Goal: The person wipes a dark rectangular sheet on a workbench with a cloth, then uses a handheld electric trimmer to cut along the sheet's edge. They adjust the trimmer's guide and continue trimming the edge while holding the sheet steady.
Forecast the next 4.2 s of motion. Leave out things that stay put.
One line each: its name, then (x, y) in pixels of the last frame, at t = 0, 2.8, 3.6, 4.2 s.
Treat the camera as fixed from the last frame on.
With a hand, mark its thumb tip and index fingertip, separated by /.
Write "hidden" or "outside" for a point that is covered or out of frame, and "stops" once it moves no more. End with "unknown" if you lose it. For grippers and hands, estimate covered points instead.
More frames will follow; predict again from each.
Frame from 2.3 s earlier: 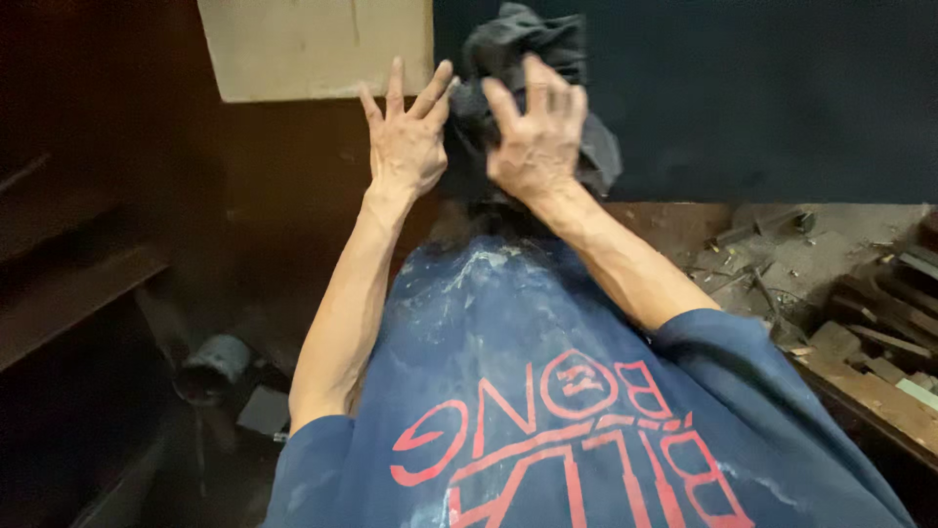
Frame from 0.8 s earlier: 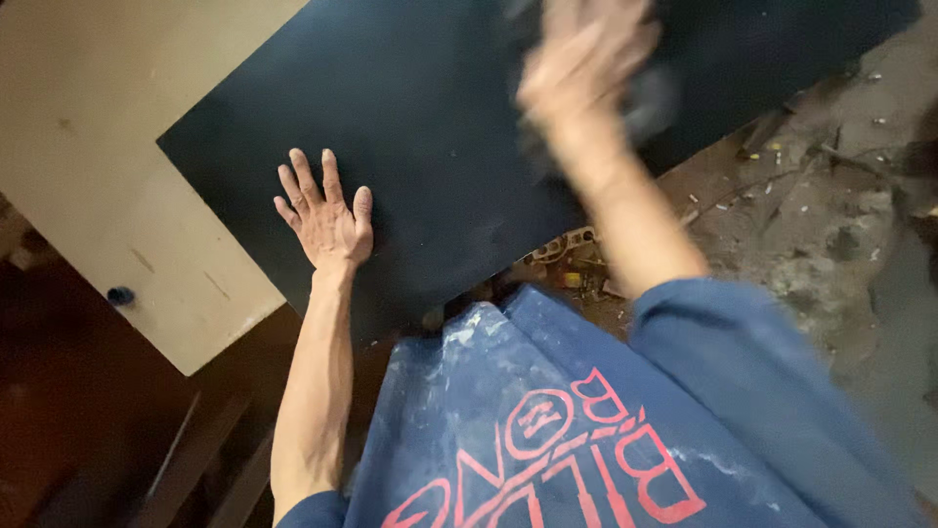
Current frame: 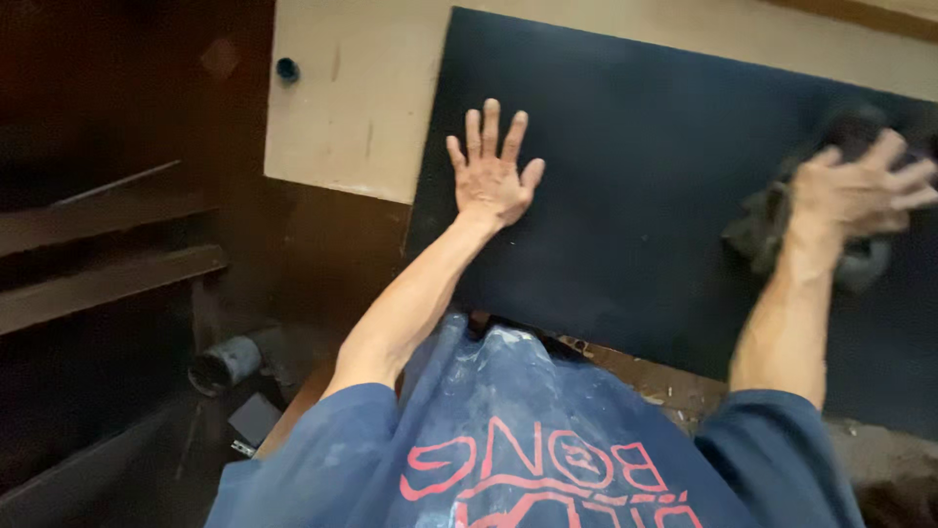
dark grey cloth: (821, 202) (862, 174) (818, 175) (808, 77)
left hand: (537, 167)/(518, 113) (519, 166)/(493, 115) (519, 166)/(493, 109) (519, 145)/(479, 90)
right hand: (828, 165)/(877, 135) (839, 134)/(909, 96) (812, 135)/(855, 102) (789, 53)/(816, 14)

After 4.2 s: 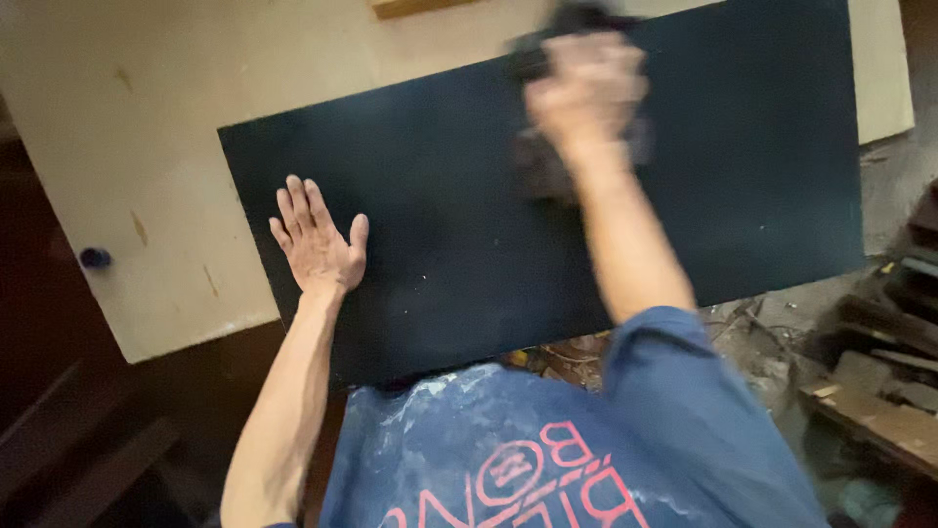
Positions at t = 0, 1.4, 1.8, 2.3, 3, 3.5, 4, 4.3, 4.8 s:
dark grey cloth: (579, 103) (442, 275) (433, 304) (616, 245) (572, 274) (679, 237) (609, 217) (474, 239) (234, 326)
left hand: (363, 220)/(305, 182) (322, 265)/(315, 224) (374, 259)/(365, 212) (404, 280)/(394, 204) (426, 276)/(416, 192) (439, 268)/(420, 187) (404, 235)/(377, 186) (339, 259)/(306, 215) (217, 335)/(183, 313)
right hand: (557, 87)/(561, 54) (429, 262)/(440, 234) (394, 318)/(400, 288) (589, 227)/(609, 204) (558, 277)/(568, 250) (642, 223)/(667, 193) (583, 205)/(603, 180) (455, 242)/(461, 211) (204, 295)/(222, 259)

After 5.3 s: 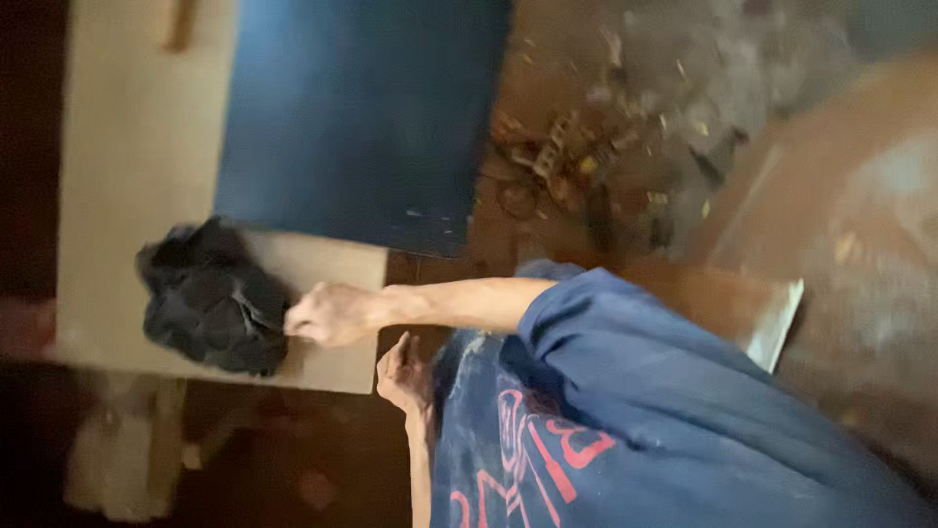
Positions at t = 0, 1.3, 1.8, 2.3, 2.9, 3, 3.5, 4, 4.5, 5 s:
dark grey cloth: (214, 298) (611, 140) stops
left hand: (413, 337)/(407, 334) (587, 118)/(580, 118) outside (560, 4)/(550, 11) (565, 45)/(555, 60) (568, 55)/(557, 67) (577, 112)/(565, 121) (607, 67)/(628, 59) (692, 11)/(714, 15) outside
right hand: (312, 325)/(303, 331) (574, 110)/(572, 107) outside outside outside (506, 0)/(517, 5) (614, 77)/(621, 84) (722, 65)/(732, 67) (777, 67)/(781, 67) (794, 66)/(776, 83)

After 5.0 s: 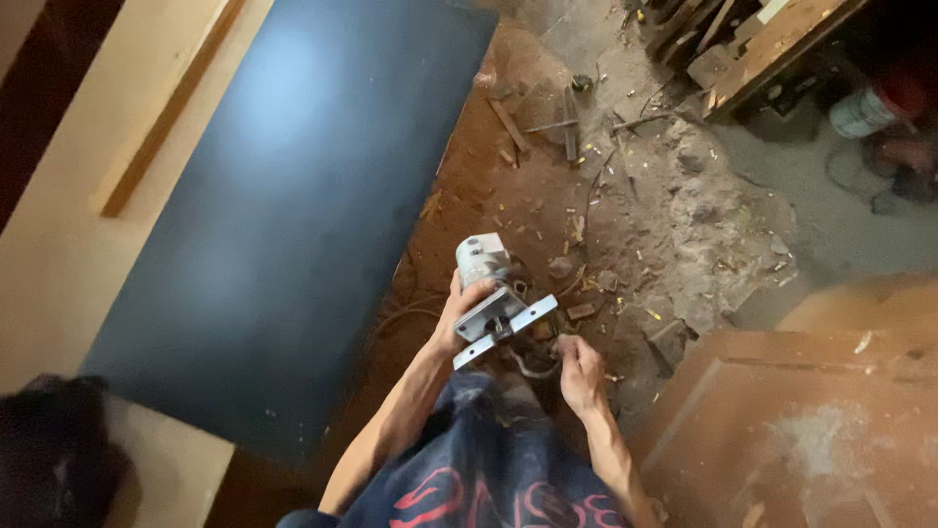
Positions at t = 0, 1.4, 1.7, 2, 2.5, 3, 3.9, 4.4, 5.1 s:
silver electric trimmer with edge guide and cord: (490, 293) (436, 341) (497, 359) (560, 402) (540, 366) (495, 359) (496, 363) (447, 370) (492, 430)
left hand: (488, 283)/(484, 263) (456, 327)/(464, 321) (455, 317)/(451, 315) (469, 311)/(460, 273) (428, 344)/(420, 317) (388, 349)/(383, 354) (385, 349)/(383, 350) (407, 348)/(404, 350) (424, 377)/(431, 342)
right hand: (563, 339)/(558, 345) (505, 344)/(470, 335) (499, 440)/(491, 411) (543, 464)/(533, 456) (559, 349)/(538, 350) (522, 319)/(501, 326) (527, 329)/(503, 336) (516, 347)/(489, 348) (533, 421)/(511, 412)

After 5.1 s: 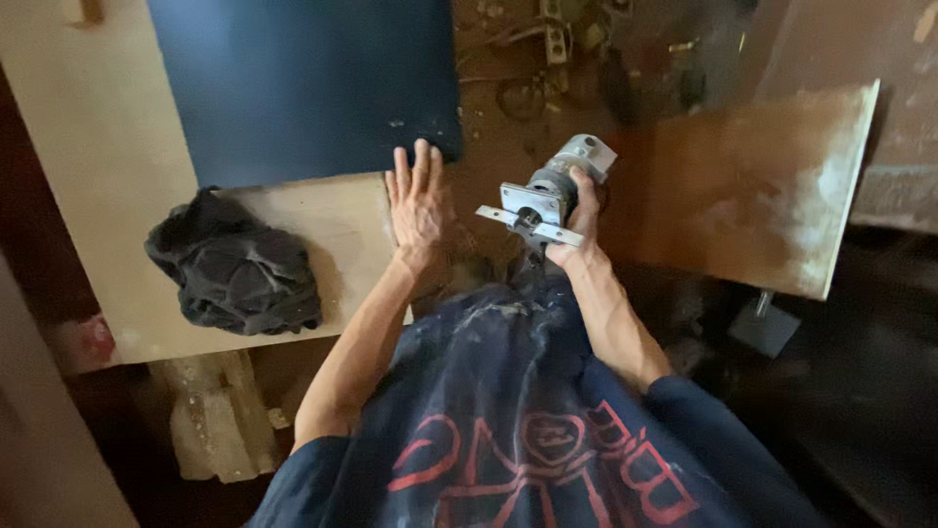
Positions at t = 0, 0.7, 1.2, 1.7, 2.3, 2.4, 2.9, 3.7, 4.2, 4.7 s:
silver electric trimmer with edge guide and cord: (551, 194) (623, 180) (619, 183) (665, 136) (704, 60) (702, 59) (707, 58) (733, 54) (651, 170) (633, 260)
left hand: (446, 185)/(433, 145) (526, 196)/(530, 147) (644, 225)/(595, 163) (701, 177)/(617, 131) (762, 127)/(650, 66) (764, 127)/(650, 65) (770, 126)/(654, 58) (794, 127)/(671, 49) (602, 214)/(635, 134) (597, 257)/(651, 214)
right hand: (579, 167)/(551, 170) (623, 154)/(597, 165) (693, 89)/(662, 107) (779, 124)/(721, 97) (823, 50)/(777, 1) (827, 51)/(776, 5) (825, 54)/(779, 5) (854, 61)/(810, 0) (810, 55)/(751, 63) (652, 254)/(609, 251)

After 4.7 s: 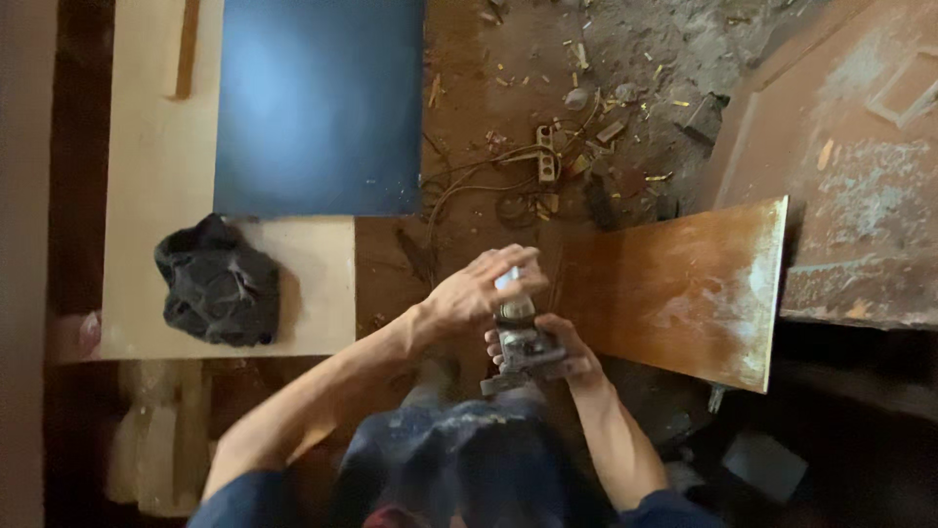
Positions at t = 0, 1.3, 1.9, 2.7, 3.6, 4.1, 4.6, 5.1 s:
silver electric trimmer with edge guide and cord: (516, 326) (490, 316) (499, 267) (375, 147) (483, 117) (473, 105) (483, 112) (468, 147)
left hand: (496, 321)/(529, 284) (500, 280)/(492, 271) (489, 289)/(496, 238) (392, 171)/(378, 130) (480, 114)/(486, 105) (477, 120)/(486, 93) (483, 130)/(489, 98) (477, 156)/(465, 140)
right hand: (527, 320)/(498, 314) (467, 335)/(477, 320) (627, 234)/(606, 210) outside/(633, 14) (629, 108)/(624, 106) (506, 82)/(504, 83) (548, 78)/(543, 79) (653, 142)/(651, 148)

